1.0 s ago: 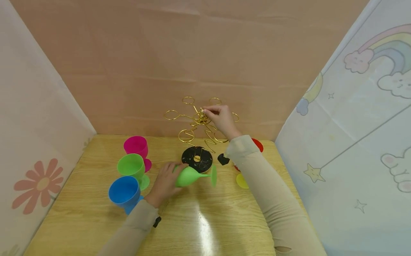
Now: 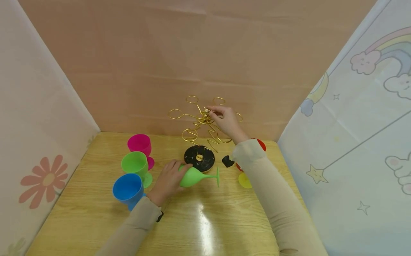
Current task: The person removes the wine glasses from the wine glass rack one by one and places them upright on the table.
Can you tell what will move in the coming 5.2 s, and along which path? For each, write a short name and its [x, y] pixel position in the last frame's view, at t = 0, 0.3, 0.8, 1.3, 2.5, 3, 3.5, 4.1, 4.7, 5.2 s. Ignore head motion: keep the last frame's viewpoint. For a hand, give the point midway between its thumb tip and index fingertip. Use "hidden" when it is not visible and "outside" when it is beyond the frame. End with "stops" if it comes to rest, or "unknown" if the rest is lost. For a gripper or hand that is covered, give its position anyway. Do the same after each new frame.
green plastic wine glass: [196, 177] [196, 177] [196, 177] [195, 177] [195, 177] [197, 178] [200, 180] [212, 179] [238, 186] hidden
left hand: [192, 179] [192, 179] [191, 179] [191, 180] [192, 180] [195, 182] [198, 182] [191, 178] [175, 175] unknown
right hand: [210, 109] [216, 116] [220, 143] [211, 165] [206, 176] [208, 177] [213, 180] [225, 188] [239, 191] unknown

